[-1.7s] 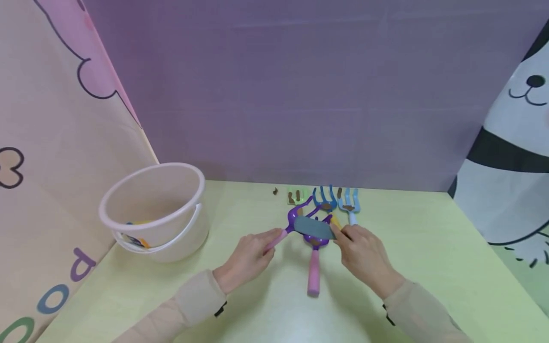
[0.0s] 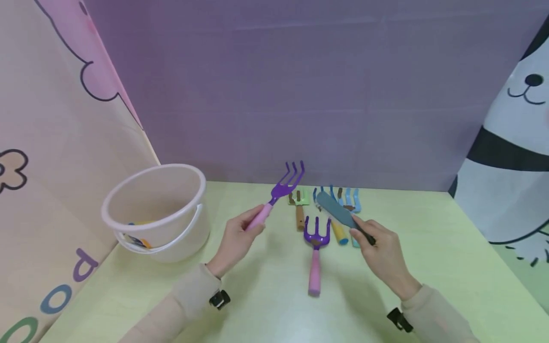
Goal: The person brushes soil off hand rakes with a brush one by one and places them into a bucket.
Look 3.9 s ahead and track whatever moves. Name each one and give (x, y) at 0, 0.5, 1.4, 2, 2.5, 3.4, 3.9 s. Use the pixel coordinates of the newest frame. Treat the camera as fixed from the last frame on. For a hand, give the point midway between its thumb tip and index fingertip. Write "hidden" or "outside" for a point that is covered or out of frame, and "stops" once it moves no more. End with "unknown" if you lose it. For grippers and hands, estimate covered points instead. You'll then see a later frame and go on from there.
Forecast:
purple hand rake with pink handle: (272, 202) (267, 201) (261, 219) (259, 208) (268, 218) (200, 176) hidden
left hand: (265, 215) (261, 211) (256, 226) (256, 217) (263, 226) (192, 187) unknown

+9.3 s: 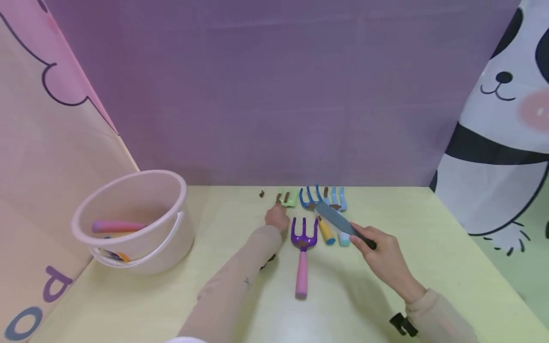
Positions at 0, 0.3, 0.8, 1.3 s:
green hand rake with wooden handle: (284, 207) (279, 205) (272, 198) (275, 196)
left hand: (286, 209) (279, 204) (273, 198) (274, 199)

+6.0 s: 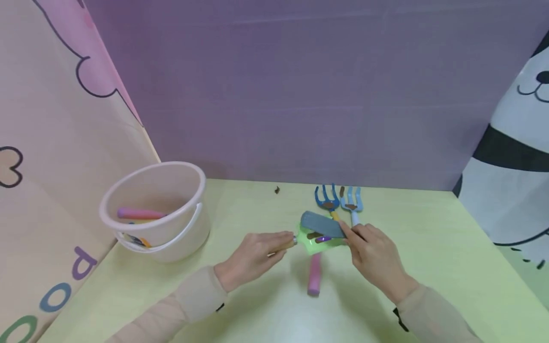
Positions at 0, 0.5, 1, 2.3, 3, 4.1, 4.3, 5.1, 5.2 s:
gray scrub brush: (333, 230) (340, 226) (345, 221) (329, 237) (344, 221) (323, 238) stops
green hand rake with wooden handle: (298, 240) (296, 240) (294, 240) (289, 239) (286, 237) (289, 243) (288, 243) (284, 239) (283, 239)
left hand: (291, 244) (289, 245) (287, 245) (283, 244) (280, 242) (283, 245) (282, 246) (279, 243) (278, 243)
right hand: (342, 230) (349, 227) (353, 227) (338, 236) (352, 227) (334, 236) stops

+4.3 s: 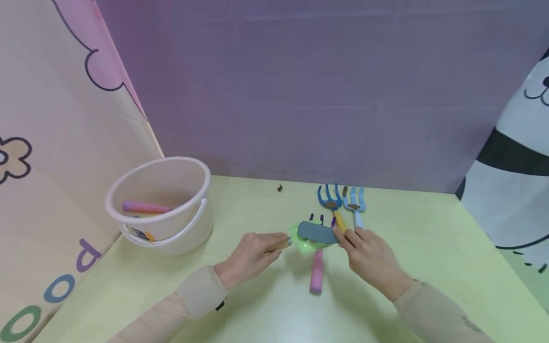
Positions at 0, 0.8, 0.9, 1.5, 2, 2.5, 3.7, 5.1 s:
gray scrub brush: (328, 236) (328, 233) (327, 233) (333, 233) (338, 234) (339, 234) (336, 228) (336, 224)

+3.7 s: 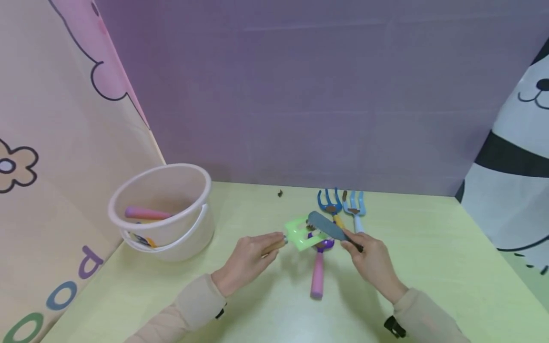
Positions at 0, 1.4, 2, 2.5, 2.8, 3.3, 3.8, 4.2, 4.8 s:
gray scrub brush: (335, 232) (335, 227) (332, 235) (334, 242) (336, 242) (355, 232) (357, 232) (355, 232) (337, 226)
green hand rake with wooden handle: (287, 238) (286, 237) (286, 243) (288, 245) (287, 242) (276, 225) (272, 209) (272, 216) (280, 224)
left hand: (282, 245) (282, 243) (282, 248) (284, 249) (283, 247) (272, 233) (267, 213) (266, 221) (273, 228)
right hand: (343, 237) (342, 229) (340, 239) (338, 251) (339, 248) (353, 235) (356, 234) (354, 236) (342, 231)

